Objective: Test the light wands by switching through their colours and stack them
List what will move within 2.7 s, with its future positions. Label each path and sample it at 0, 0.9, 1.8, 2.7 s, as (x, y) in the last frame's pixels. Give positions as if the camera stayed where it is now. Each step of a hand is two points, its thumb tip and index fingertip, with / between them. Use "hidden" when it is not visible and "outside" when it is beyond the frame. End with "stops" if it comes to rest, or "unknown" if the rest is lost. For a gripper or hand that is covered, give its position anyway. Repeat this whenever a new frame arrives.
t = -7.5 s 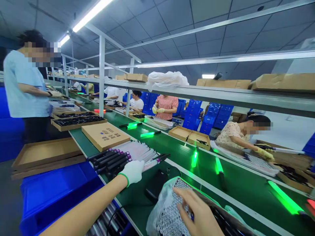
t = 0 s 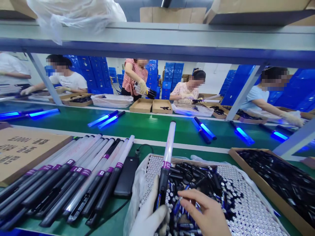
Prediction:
left hand: (162, 201)/(155, 178) (162, 193)/(160, 174) unknown
right hand: (179, 200)/(175, 197) (182, 197)/(177, 196) (174, 199)/(167, 194) (177, 195)/(173, 190)

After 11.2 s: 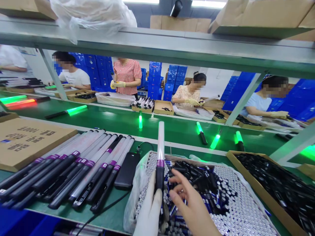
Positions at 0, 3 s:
right hand: (172, 188)/(172, 172) (181, 182)/(177, 179)

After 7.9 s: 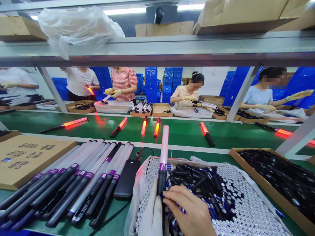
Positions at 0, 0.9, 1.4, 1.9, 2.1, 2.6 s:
light wand with black handle and purple band: (163, 167) (165, 166) (168, 163) (170, 161) (169, 161) (167, 164)
right hand: (168, 199)/(163, 196) (166, 202)/(163, 199) (163, 208)/(163, 188) (221, 192)/(214, 189) (213, 190)/(205, 188) (195, 187)/(191, 189)

